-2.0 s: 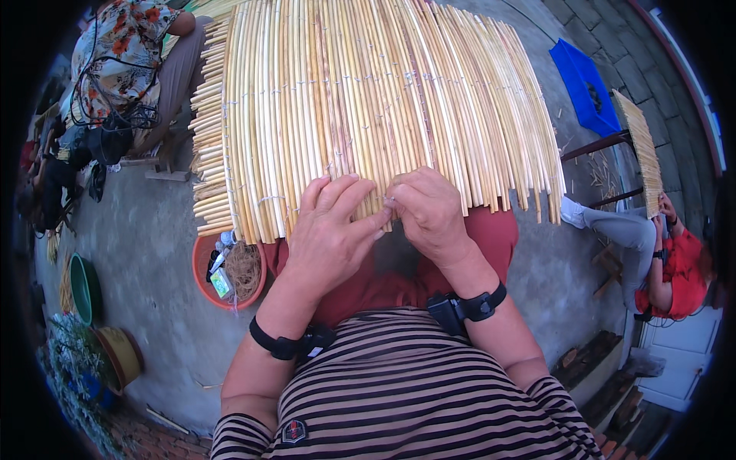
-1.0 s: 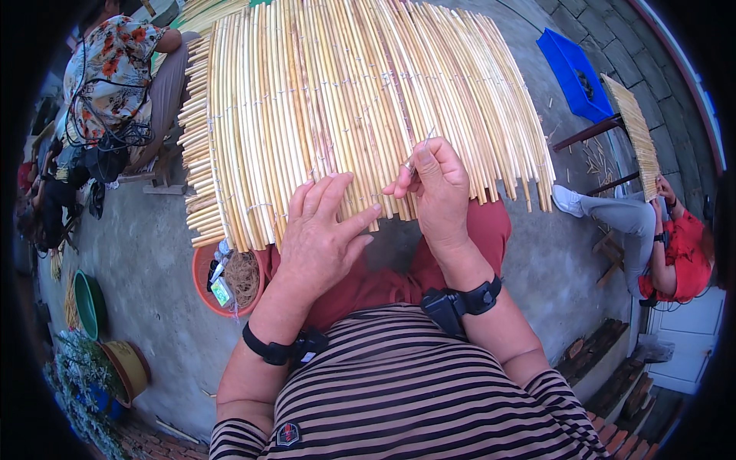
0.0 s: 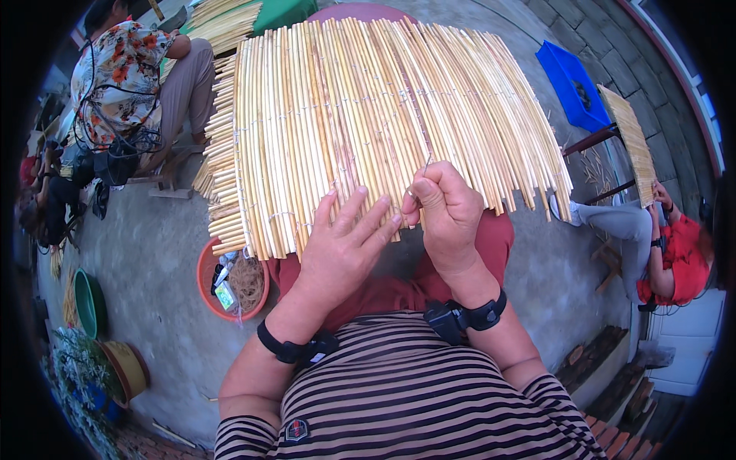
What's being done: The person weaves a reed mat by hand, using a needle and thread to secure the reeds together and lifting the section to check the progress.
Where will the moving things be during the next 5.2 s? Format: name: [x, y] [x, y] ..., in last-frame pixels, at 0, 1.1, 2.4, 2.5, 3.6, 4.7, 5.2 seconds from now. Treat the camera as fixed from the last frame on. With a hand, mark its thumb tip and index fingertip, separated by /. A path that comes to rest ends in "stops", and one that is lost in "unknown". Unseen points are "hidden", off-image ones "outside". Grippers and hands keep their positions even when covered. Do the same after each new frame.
reed mat: [379, 129] [364, 131] [447, 141] [447, 141] [447, 141] [400, 135] [402, 135]
needle with white thread: [427, 164] [405, 152] [426, 156] [423, 157] hidden hidden hidden
left hand: [375, 244]/[399, 222] [402, 234]/[389, 164] [381, 212]/[379, 212] [380, 209]/[379, 212] [369, 187]/[367, 196] [352, 175]/[357, 187] [327, 175]/[335, 184]
right hand: [417, 178]/[414, 190] [430, 155]/[424, 170] [413, 165]/[407, 172] [411, 166]/[406, 173] [404, 166]/[428, 126] [412, 236]/[395, 228] [415, 228]/[401, 214]

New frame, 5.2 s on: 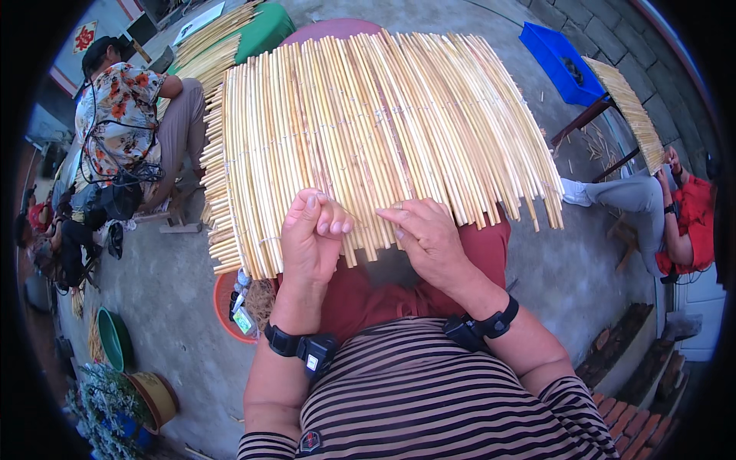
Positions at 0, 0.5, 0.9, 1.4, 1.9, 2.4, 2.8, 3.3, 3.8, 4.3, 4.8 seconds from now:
reed mat: [370, 144] [370, 143] [362, 142] [355, 146] [360, 144] [367, 149] [375, 145] [381, 144] stops
needle with white thread: hidden hidden hidden [370, 277] [393, 291] [369, 321] [349, 330] [344, 330] [338, 337] stops
left hand: [303, 193]/[312, 201] [279, 211]/[286, 219] [290, 220]/[296, 229] [369, 279]/[372, 281] [344, 269]/[338, 246] [340, 261]/[342, 245] [361, 268]/[352, 231] [359, 264]/[359, 239] [358, 257]/[361, 239] [357, 258]/[363, 237] [362, 265]/[370, 238]
right hand: [400, 232]/[383, 220] [437, 215]/[423, 204] [406, 240]/[397, 221] [375, 283]/[373, 276] [393, 303]/[396, 294] [370, 318]/[370, 313] [365, 323]/[365, 320] [365, 326]/[366, 318] [358, 329]/[358, 323] stops

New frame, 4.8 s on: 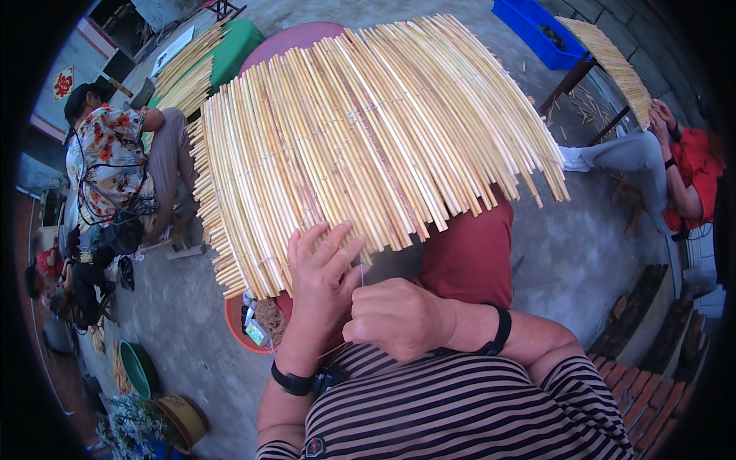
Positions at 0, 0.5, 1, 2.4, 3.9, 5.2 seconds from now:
reed mat: [362, 144] [363, 142] [361, 145] [346, 151] [360, 150] [356, 151]
needle with white thread: [336, 347] [365, 275] [394, 250] [402, 241] [397, 254] [394, 259]
left hand: [359, 269]/[362, 242] [357, 243]/[356, 240] [356, 243]/[354, 242] [347, 232]/[350, 229] [349, 237]/[353, 226] [354, 239]/[360, 229]
right hand: [357, 337]/[352, 332] [381, 270]/[389, 264] [400, 245]/[406, 244] [406, 236]/[408, 232] [405, 261]/[408, 259] [402, 262]/[404, 259]

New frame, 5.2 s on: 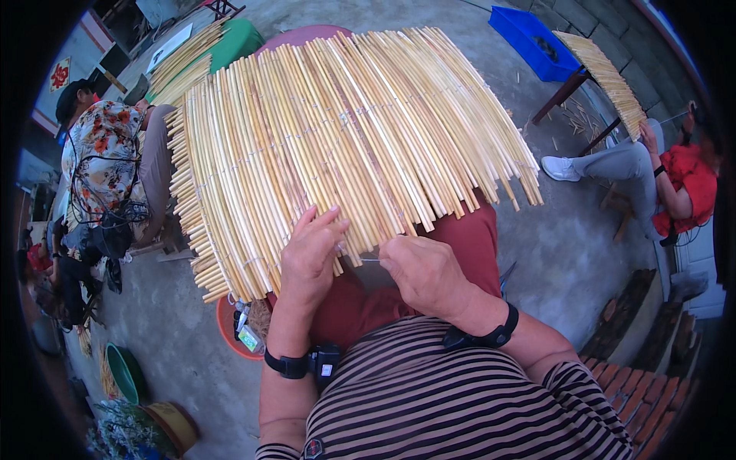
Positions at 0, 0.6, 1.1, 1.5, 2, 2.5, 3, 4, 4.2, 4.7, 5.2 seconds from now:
reed mat: [343, 153] [332, 160] [354, 149] [327, 156] [331, 154] [333, 153] [337, 157] [342, 158] [344, 156] [340, 158] [340, 163]
needle with white thread: [378, 260] [352, 302] [347, 336] [379, 262] [379, 254] [379, 253] [376, 259] [425, 185] [428, 170] [423, 172] [422, 168]
left hand: [338, 241]/[345, 231] [337, 242]/[340, 239] [327, 244]/[335, 244] [336, 245]/[345, 247] [334, 245]/[340, 245] [325, 249]/[333, 239] [376, 193]/[358, 139] [386, 203]/[374, 151] [387, 201]/[373, 151] [352, 230]/[347, 157] [333, 232]/[353, 157]
right hand: [386, 263]/[388, 261] [362, 306]/[364, 301] [359, 322]/[360, 320] [384, 261]/[388, 257] [385, 257]/[383, 249] [382, 248]/[381, 247] [383, 254]/[381, 251] [435, 179]/[425, 191] [425, 183]/[420, 189] [421, 188]/[417, 193] [419, 186]/[416, 192]

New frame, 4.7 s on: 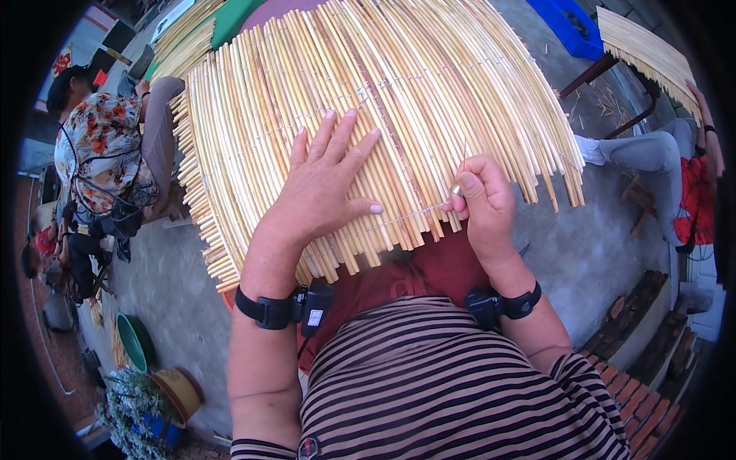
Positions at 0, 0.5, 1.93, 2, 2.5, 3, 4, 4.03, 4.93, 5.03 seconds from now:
reed mat: [368, 129] [367, 135] [356, 133] [357, 133] [351, 133] [345, 133] [351, 137] [350, 137] [337, 136] [334, 137]
needle with white thread: [465, 154] [465, 151] [407, 242] [416, 237] [418, 178] [446, 187] [420, 169] [422, 168] [411, 187] [413, 203]
left hand: [377, 209]/[375, 128] [356, 210]/[383, 127] [392, 168]/[371, 114] [395, 165]/[375, 112] [390, 158]/[374, 112] [364, 202]/[345, 150] [364, 258]/[404, 237] [363, 255]/[403, 235] [374, 239]/[393, 230] [377, 238]/[395, 231]
right hand: [462, 173]/[456, 178] [460, 172]/[455, 178] [420, 238]/[422, 243] [428, 227]/[426, 231] [433, 186]/[437, 185] [460, 176]/[449, 181] [430, 182]/[420, 194] [432, 183]/[422, 196] [423, 192]/[431, 193] [416, 203]/[427, 205]

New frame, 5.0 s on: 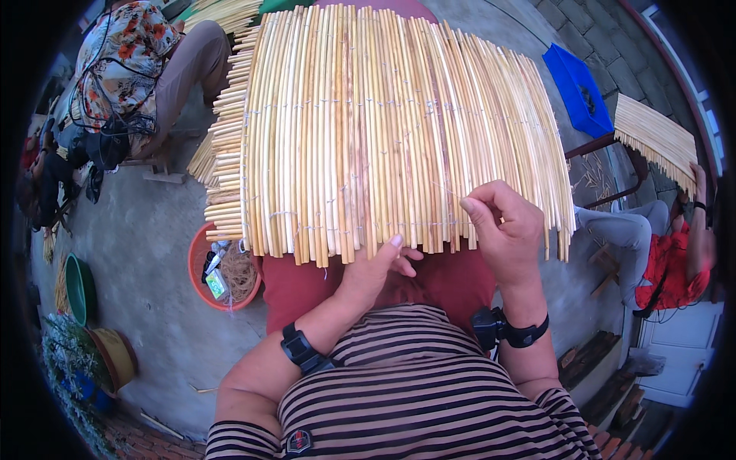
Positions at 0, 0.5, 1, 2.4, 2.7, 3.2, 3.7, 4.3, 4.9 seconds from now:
needle with white thread: [459, 204] [427, 232] [420, 235] hidden hidden hidden [412, 227] [403, 228] hidden
right hand: [462, 204]/[470, 208] [439, 234]/[447, 241] [429, 237]/[443, 246] [427, 227]/[437, 231] [420, 227]/[430, 227] [429, 221]/[437, 223] [430, 234]/[435, 236] [422, 244]/[426, 243] [408, 251]/[421, 240]

